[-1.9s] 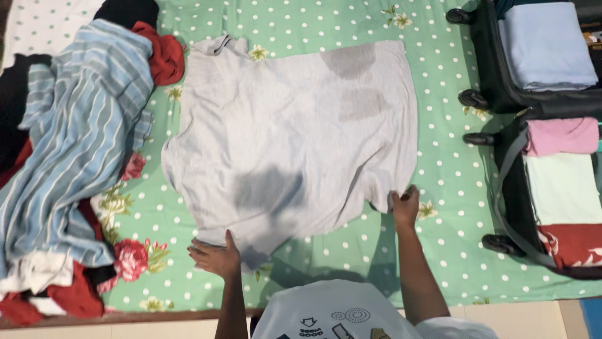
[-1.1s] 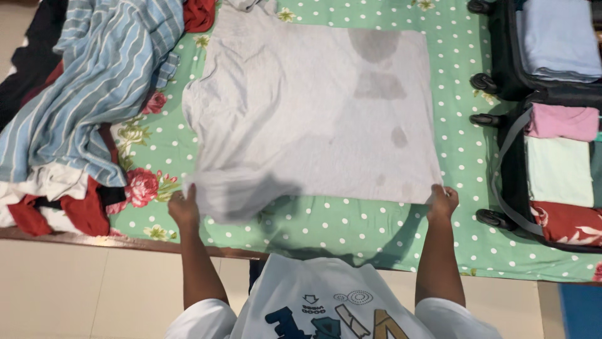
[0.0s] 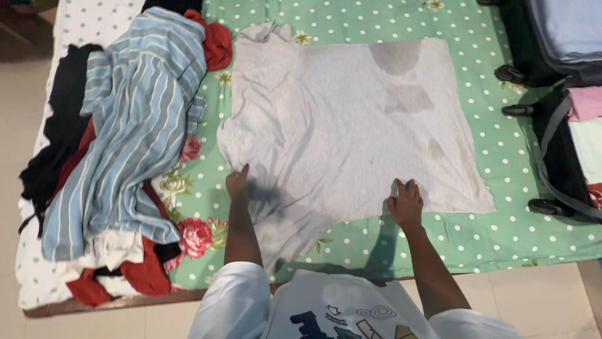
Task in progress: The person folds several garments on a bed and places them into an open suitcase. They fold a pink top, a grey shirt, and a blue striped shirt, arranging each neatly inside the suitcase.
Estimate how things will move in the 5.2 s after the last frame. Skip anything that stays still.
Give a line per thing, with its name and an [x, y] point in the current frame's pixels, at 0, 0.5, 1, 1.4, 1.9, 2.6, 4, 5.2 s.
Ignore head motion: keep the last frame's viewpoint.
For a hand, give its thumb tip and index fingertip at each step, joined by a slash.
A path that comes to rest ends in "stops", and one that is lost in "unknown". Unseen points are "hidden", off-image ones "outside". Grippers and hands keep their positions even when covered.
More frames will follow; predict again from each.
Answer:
light grey T-shirt: [343, 132] [329, 132] [333, 134] [326, 120] [324, 105] [312, 112] [322, 133] [352, 129]
left hand: [248, 162]/[241, 173] [217, 165]/[211, 168] [230, 130]/[209, 117] [219, 116]/[210, 113] [230, 71]/[224, 64] outside [254, 220]/[232, 218] [272, 237]/[267, 236]
right hand: [389, 199]/[398, 179] [380, 194]/[391, 175] [325, 164]/[329, 147] [316, 159]/[318, 141] [307, 69]/[305, 70] [275, 2]/[278, 5] [300, 236]/[295, 213] [413, 207]/[413, 190]

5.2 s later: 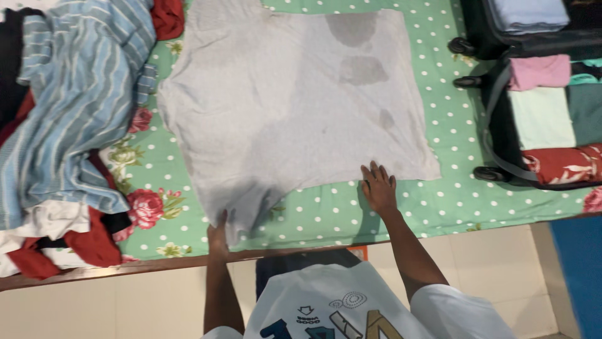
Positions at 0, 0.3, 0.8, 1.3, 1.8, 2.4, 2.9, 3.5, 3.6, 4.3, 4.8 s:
light grey T-shirt: [296, 104] [295, 102] [312, 95] [312, 95] [287, 100] [303, 105] [303, 105] [303, 105] [303, 105] [309, 111] [303, 103]
left hand: [224, 213]/[223, 212] [218, 216]/[209, 218] [276, 159]/[263, 151] [303, 132]/[300, 127] [311, 118]/[310, 114] [334, 127]/[324, 107] [332, 161]/[322, 137] [278, 210]/[268, 194] [272, 214]/[262, 198] [234, 225]/[214, 226] [229, 214]/[228, 212]
right hand: [363, 184]/[364, 167] [395, 174]/[398, 159] [417, 125]/[411, 127] [388, 69]/[389, 68] [375, 41]/[375, 47] [365, 65]/[372, 46] [387, 130]/[395, 114] [352, 186]/[351, 172] [348, 191]/[345, 182] [365, 178]/[358, 183] [415, 159]/[411, 159]

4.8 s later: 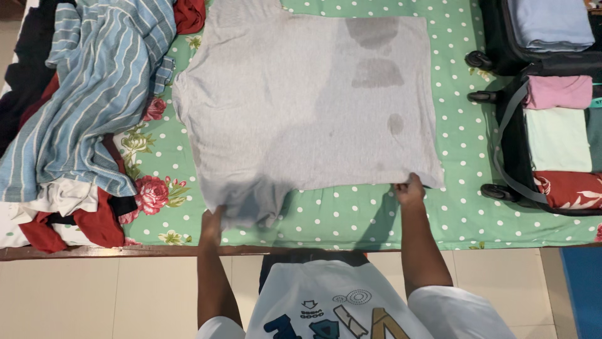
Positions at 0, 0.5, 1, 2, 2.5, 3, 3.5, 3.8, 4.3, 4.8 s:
light grey T-shirt: [306, 104] [311, 105] [303, 106] [307, 91] [305, 80] [294, 67] [288, 70] [289, 67] [295, 76] [294, 78]
left hand: [224, 205]/[224, 204] [233, 212]/[229, 214] [200, 197]/[205, 188] [176, 148]/[183, 145] [178, 88]/[186, 89] [188, 46]/[193, 47] [199, 50]/[196, 50] [194, 107]/[176, 100] [182, 128]/[175, 127] [187, 137]/[185, 142]
right hand: [414, 168]/[410, 168] [433, 172]/[423, 175] [438, 166]/[428, 164] [468, 146]/[454, 149] [465, 117]/[447, 115] [439, 85]/[420, 85] [411, 74]/[409, 75] [406, 108]/[408, 98] [419, 110]/[424, 107] [409, 121]/[405, 125]

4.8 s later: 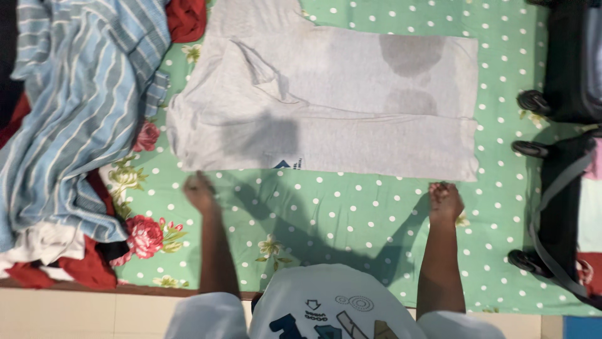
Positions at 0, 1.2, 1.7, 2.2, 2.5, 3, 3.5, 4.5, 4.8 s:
light grey T-shirt: [325, 102] [327, 146] [324, 169] [306, 164] [306, 164] [306, 164] [282, 170] [310, 200] [320, 215]
left hand: [199, 172]/[197, 174] [185, 200]/[191, 183] [185, 219]/[186, 203] [144, 215]/[135, 209] [163, 146]/[155, 139] [185, 61]/[175, 50] [197, 41]/[192, 37] [168, 142]/[168, 133] [174, 197]/[173, 188]
right hand: [454, 180]/[447, 183] [488, 209]/[481, 201] [470, 218]/[480, 213] [500, 195]/[512, 189] [467, 134]/[472, 127] [440, 96]/[444, 83] [428, 101]/[440, 93] [472, 146]/[479, 145] [483, 169]/[491, 169]

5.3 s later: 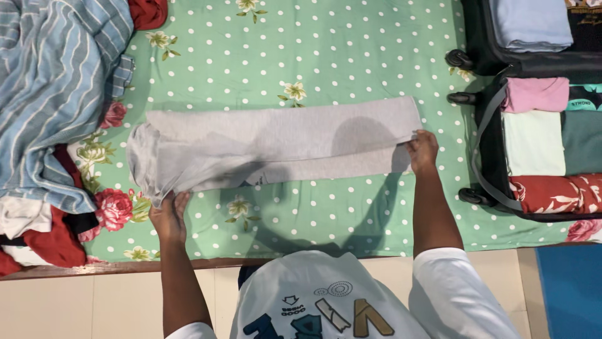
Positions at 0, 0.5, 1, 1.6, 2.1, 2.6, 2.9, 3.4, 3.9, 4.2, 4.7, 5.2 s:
light grey T-shirt: [277, 146] [275, 154] [269, 159] [268, 157] [274, 154] stops
left hand: [171, 194]/[168, 188] [173, 205]/[154, 195] [167, 212]/[165, 203] [161, 160]/[156, 156] [164, 175]/[161, 172] [176, 180]/[166, 158] [176, 185]/[187, 163] [186, 186]/[185, 159] [253, 181]/[253, 156] [253, 182]/[260, 157] [252, 184]/[264, 157] [305, 192]/[303, 168]
right hand: [418, 129]/[420, 129] [315, 151]/[316, 134] [212, 192]/[210, 168] [222, 161]/[224, 156] [224, 158]/[231, 154] [209, 182]/[197, 161] [216, 182]/[210, 162] [289, 172]/[285, 153] [357, 165]/[354, 148] [383, 160]/[375, 143] [409, 167]/[404, 149] [350, 155]/[351, 136]

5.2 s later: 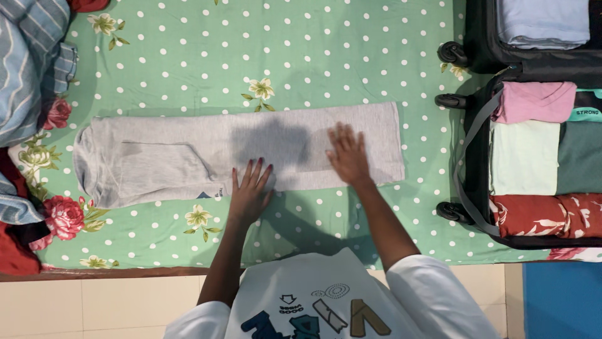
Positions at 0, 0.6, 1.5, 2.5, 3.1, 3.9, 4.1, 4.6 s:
light grey T-shirt: [240, 154] [249, 152] [240, 152] [209, 143] [213, 153] [239, 149] [241, 147] [246, 144]
left hand: [272, 192]/[270, 165] [274, 195]/[271, 168] [234, 206]/[228, 191] [138, 188]/[156, 181] [134, 179]/[137, 169] [158, 170]/[158, 161] [146, 166]/[141, 164] [141, 117]/[123, 114]
right hand: [328, 151]/[331, 129] [389, 145]/[404, 142] [353, 140]/[358, 112] [234, 147]/[242, 127] [309, 135]/[317, 136] [339, 142]/[346, 137] [344, 150]/[351, 144] [344, 154]/[352, 153]

